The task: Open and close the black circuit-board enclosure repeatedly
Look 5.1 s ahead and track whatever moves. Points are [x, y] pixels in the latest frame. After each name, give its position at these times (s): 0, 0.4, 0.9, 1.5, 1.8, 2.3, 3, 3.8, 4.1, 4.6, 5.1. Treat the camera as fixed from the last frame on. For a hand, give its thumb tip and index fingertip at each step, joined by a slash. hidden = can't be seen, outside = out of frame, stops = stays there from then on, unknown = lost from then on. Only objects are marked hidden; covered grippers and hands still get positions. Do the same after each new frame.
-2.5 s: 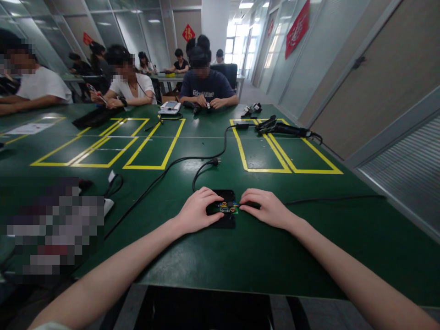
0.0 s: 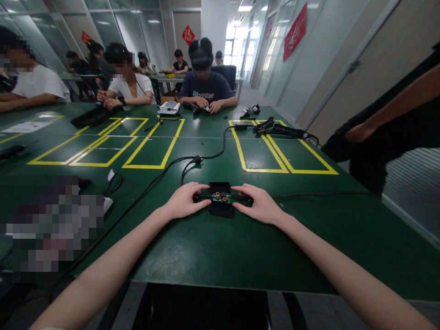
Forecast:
left hand: [209, 202]/[210, 189] [204, 193]/[203, 193] [205, 195]/[200, 205] [206, 201]/[205, 201] [208, 201]/[210, 203] [204, 206]/[209, 207] [216, 216]/[214, 183] [210, 201]/[215, 185] [208, 197]/[211, 185] [206, 193]/[211, 189] [209, 195]/[211, 195]
right hand: [234, 203]/[229, 191] [241, 192]/[242, 195] [242, 199]/[243, 205] [239, 200]/[235, 201] [237, 201]/[230, 202] [237, 205]/[228, 203] [237, 197]/[229, 181] [230, 195]/[222, 186] [232, 195]/[230, 194] [234, 199]/[225, 197] [230, 195]/[225, 194]

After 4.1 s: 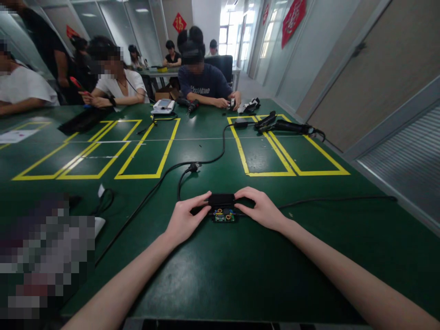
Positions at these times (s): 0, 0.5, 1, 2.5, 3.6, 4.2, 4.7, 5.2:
black enclosure top cover: [221, 200] [220, 205] [222, 203] [225, 213] hidden hidden hidden hidden
left hand: [209, 208]/[212, 194] [207, 204]/[212, 199] [211, 205]/[212, 205] [216, 209]/[213, 213] unknown
right hand: [236, 204]/[232, 202] [237, 209]/[228, 206] [234, 205]/[227, 203] [235, 207]/[237, 213] [219, 193]/[215, 197] [192, 207]/[203, 209] unknown

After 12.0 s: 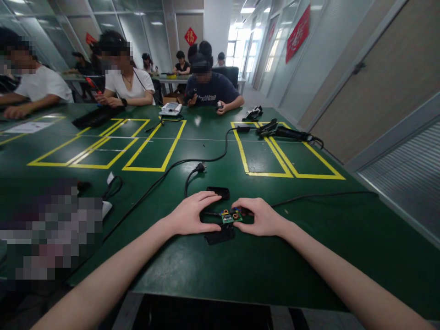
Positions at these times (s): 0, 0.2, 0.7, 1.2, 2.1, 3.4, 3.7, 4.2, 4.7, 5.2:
circuit board with black power cord: [230, 216] [229, 214] [227, 212] [228, 213] [226, 214] [224, 201] [227, 212] [224, 216] [222, 208] [221, 208]
black enclosure bottom shell: [220, 236] [220, 236] [220, 236] [220, 236] [220, 236] [220, 236] [220, 236] [225, 220] [222, 212] [222, 212]
left hand: [219, 231]/[223, 198] [218, 228]/[222, 198] [214, 213]/[219, 207] [217, 221]/[221, 210] [213, 228]/[208, 213] [207, 204]/[209, 203] [219, 231]/[209, 214] [216, 227]/[217, 213] [213, 214]/[214, 202] [211, 205]/[211, 207]
right hand: [235, 222]/[232, 213] [233, 218]/[232, 212] [232, 217]/[232, 210] [232, 219]/[237, 214] [232, 230]/[235, 214] [241, 202]/[242, 202] [239, 208]/[248, 213] [235, 213]/[237, 215] [235, 209]/[233, 210] [232, 208]/[232, 209]

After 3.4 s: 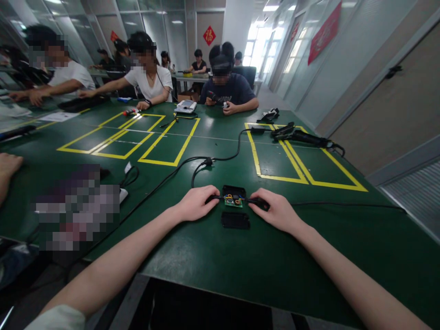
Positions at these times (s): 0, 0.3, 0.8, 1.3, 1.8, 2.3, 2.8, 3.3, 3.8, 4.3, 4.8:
circuit board with black power cord: [234, 201] [236, 212] [232, 216] [230, 208] [230, 207] [230, 207] [231, 207] [231, 210] [231, 210] hidden hidden
black enclosure top cover: [234, 191] [234, 191] [234, 191] [234, 191] [234, 191] [234, 191] [234, 191] [237, 194] [239, 199] [241, 207] [241, 208]
black enclosure bottom shell: [235, 220] [235, 220] [234, 220] [231, 212] [230, 212] [231, 212] [232, 212] [231, 214] stops
left hand: [217, 202]/[218, 201] [226, 230]/[217, 212] [223, 225]/[225, 212] [221, 213]/[223, 201] [220, 204]/[220, 206] [216, 204]/[220, 208] [218, 201]/[222, 203] [223, 216]/[224, 202] [223, 216]/[228, 209] stops
right hand: [251, 204]/[251, 204] [249, 210]/[257, 216] [244, 214]/[245, 216] [244, 210]/[241, 211] [241, 208]/[240, 210] [243, 210]/[241, 212] [245, 207]/[245, 213] [243, 201]/[242, 196] [240, 207]/[235, 199] [240, 218]/[237, 209] [239, 219]/[235, 211]

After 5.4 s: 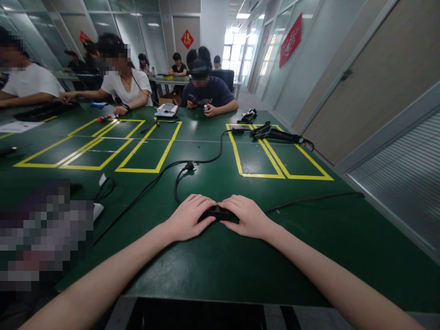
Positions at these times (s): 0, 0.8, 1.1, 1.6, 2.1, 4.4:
left hand: [214, 218]/[217, 209] [215, 218]/[220, 206] [217, 223]/[220, 198] [218, 218]/[215, 209] [219, 217]/[216, 207] [215, 225]/[221, 209]

